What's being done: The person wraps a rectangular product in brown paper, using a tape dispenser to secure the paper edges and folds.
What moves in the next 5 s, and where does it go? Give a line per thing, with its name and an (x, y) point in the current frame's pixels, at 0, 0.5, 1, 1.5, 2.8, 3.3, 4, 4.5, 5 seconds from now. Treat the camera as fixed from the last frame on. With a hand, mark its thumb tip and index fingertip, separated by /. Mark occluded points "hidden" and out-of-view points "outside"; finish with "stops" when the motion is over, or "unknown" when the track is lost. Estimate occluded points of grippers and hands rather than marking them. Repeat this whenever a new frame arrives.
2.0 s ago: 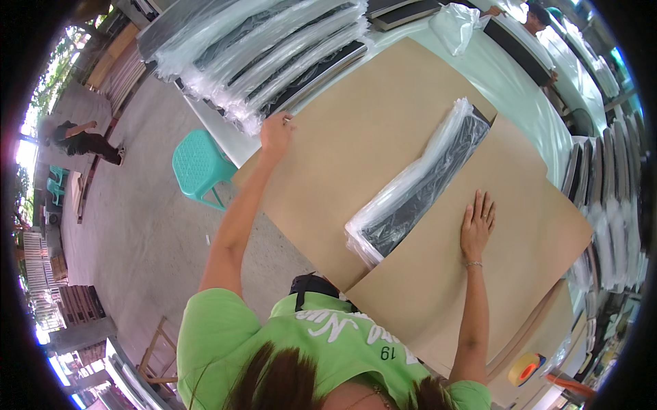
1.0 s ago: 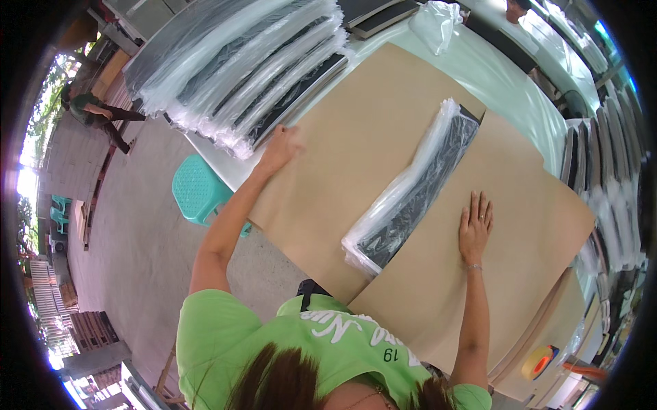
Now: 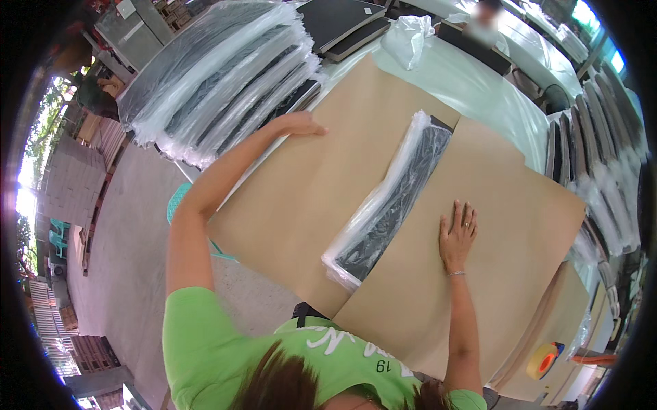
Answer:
brown wrapping paper sheet: (380, 195) (413, 213) (417, 216) (420, 211) (424, 209) (422, 206) (424, 213) (431, 214) (430, 215)
left hand: (328, 136)/(318, 131) (467, 237)/(460, 236) (456, 227)/(447, 226) (472, 229)/(458, 239) (470, 237)/(466, 233) (464, 221)/(452, 234) (366, 212)/(364, 197) (403, 172)/(404, 159) (383, 205)/(384, 190)
right hand: (445, 217)/(457, 201) (446, 225)/(458, 210) (466, 234)/(464, 219) (468, 236)/(467, 218) (479, 233)/(485, 214) (460, 245)/(466, 240) (463, 245)/(469, 246) (465, 249)/(470, 252) (466, 250)/(472, 252)

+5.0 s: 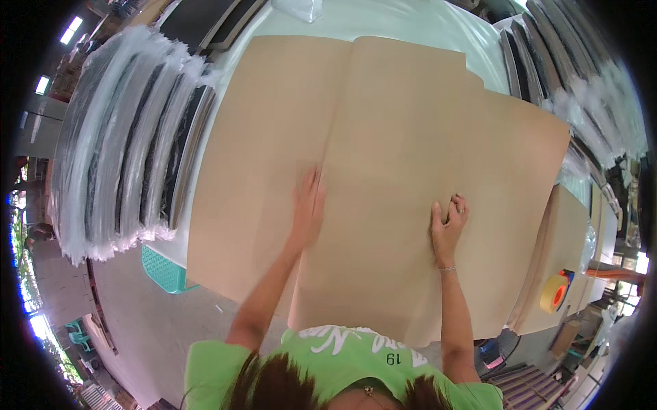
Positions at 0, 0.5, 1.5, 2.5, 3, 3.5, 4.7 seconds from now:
brown wrapping paper sheet: (382, 174) (377, 180) (392, 185) stops
blue and orange tape dispenser with tape roll: (556, 292) (556, 292) (552, 280) (453, 208) stops
left hand: (322, 193)/(318, 173) (405, 203)/(420, 166) (391, 186)/(414, 156) (415, 194)/(435, 176) (474, 159)/(467, 162) (476, 160)/(469, 164) (467, 155)/(464, 161)
right hand: (435, 206)/(443, 204) (426, 198)/(435, 192) (554, 285)/(554, 280) (445, 213)/(463, 195) stops

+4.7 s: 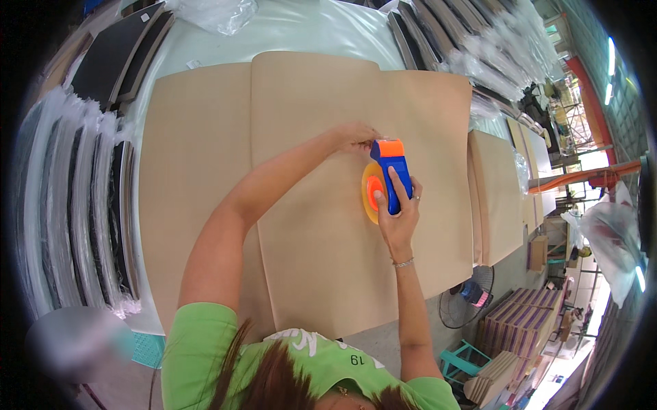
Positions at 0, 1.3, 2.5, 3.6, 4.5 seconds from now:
blue and orange tape dispenser with tape roll: (384, 182) (383, 164) (381, 145) (396, 300) (406, 291)
left hand: (385, 136)/(383, 142) (383, 111)/(377, 109) (363, 109)/(369, 111) (370, 113)/(374, 107) (362, 111)/(367, 99)
right hand: (379, 191)/(393, 169) (379, 161)/(390, 143) (374, 125)/(372, 122) (394, 311)/(398, 287) (389, 286)/(384, 289)

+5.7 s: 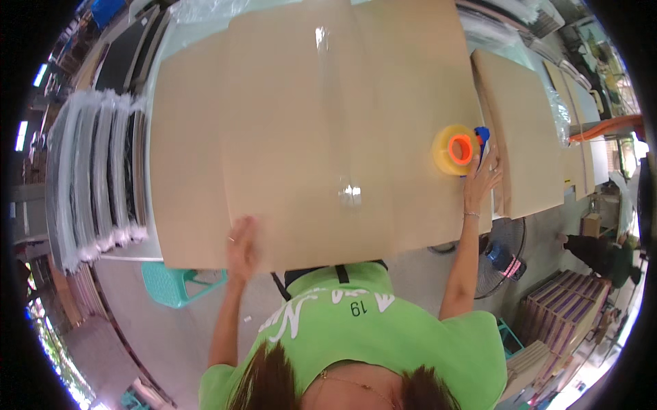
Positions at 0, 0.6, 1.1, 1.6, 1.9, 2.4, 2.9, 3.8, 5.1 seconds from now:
brown wrapping paper sheet: (306, 118) (311, 131) (311, 138) (308, 144) (310, 139) (312, 142) (310, 140) (312, 119) (286, 122)
left hand: (252, 243)/(254, 221) (236, 248)/(254, 224) (244, 244)/(259, 217) (241, 228)/(254, 209) (253, 216)/(228, 199) (268, 261)/(270, 239) (276, 259)/(281, 234) (236, 206)/(246, 211) (239, 214)/(254, 211)
right hand: (481, 158)/(497, 149) (404, 220)/(372, 193) (392, 226)/(369, 197) (392, 205)/(371, 187) (380, 201)/(401, 175) (390, 232)/(386, 224) (366, 247)/(348, 231) (386, 176)/(378, 191) (339, 157)/(341, 156)

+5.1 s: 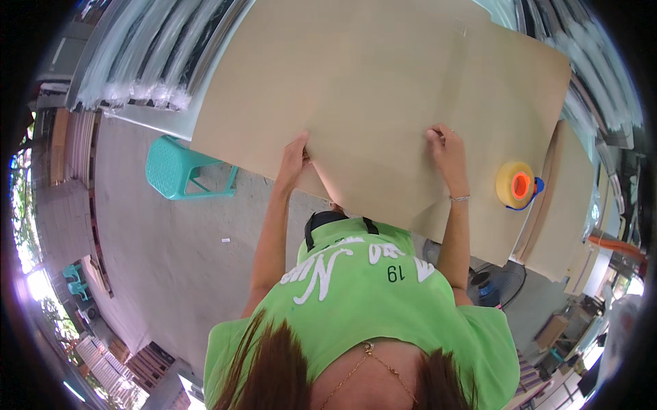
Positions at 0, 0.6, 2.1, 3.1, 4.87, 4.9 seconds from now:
brown wrapping paper sheet: (385, 77) (389, 79) (400, 97) (384, 93) (385, 94) (388, 95)
left hand: (305, 131)/(317, 138) (298, 171)/(297, 174) (394, 175)/(410, 142) (326, 147)/(331, 113) (328, 183)/(343, 156) (329, 182)/(345, 158)
right hand: (431, 131)/(431, 132) (455, 105)/(458, 96) (410, 186)/(419, 148) (398, 172)/(405, 133) stops

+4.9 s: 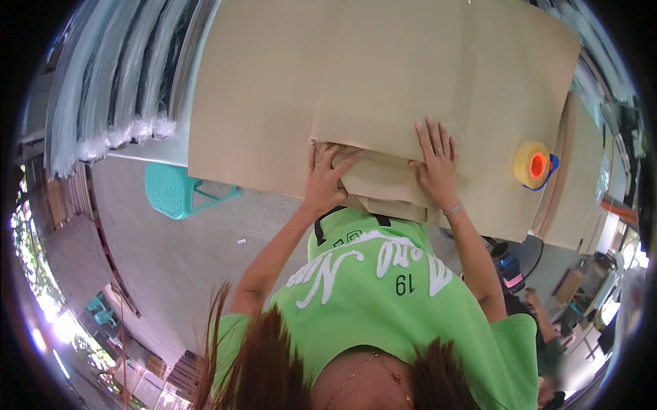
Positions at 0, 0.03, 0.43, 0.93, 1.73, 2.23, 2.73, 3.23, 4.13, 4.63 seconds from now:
brown wrapping paper sheet: (392, 82) (396, 83) (424, 77) (425, 71) (425, 70) (418, 68) (417, 72) (411, 62) (420, 70) (413, 67)
blue and orange tape dispenser with tape roll: (535, 165) (535, 165) (535, 165) (535, 165) (535, 165) (535, 165) (535, 165) (535, 165) (533, 157) (402, 107)
left hand: (344, 186)/(356, 156) (345, 185)/(358, 157) (342, 149)/(344, 144) (355, 139)/(350, 133) (387, 121)/(372, 120) (386, 121)/(378, 115) (320, 144)/(340, 140) (395, 156)/(397, 125) (407, 117)/(379, 99) (391, 106)/(364, 97)
right hand: (417, 162)/(420, 124) (418, 162)/(421, 124) (449, 170)/(446, 135) (474, 173)/(484, 158) (463, 178)/(471, 151) (455, 147)/(461, 143) (452, 141)/(459, 143) (454, 131)/(460, 124) (533, 155)/(543, 146) (372, 91)/(342, 52)

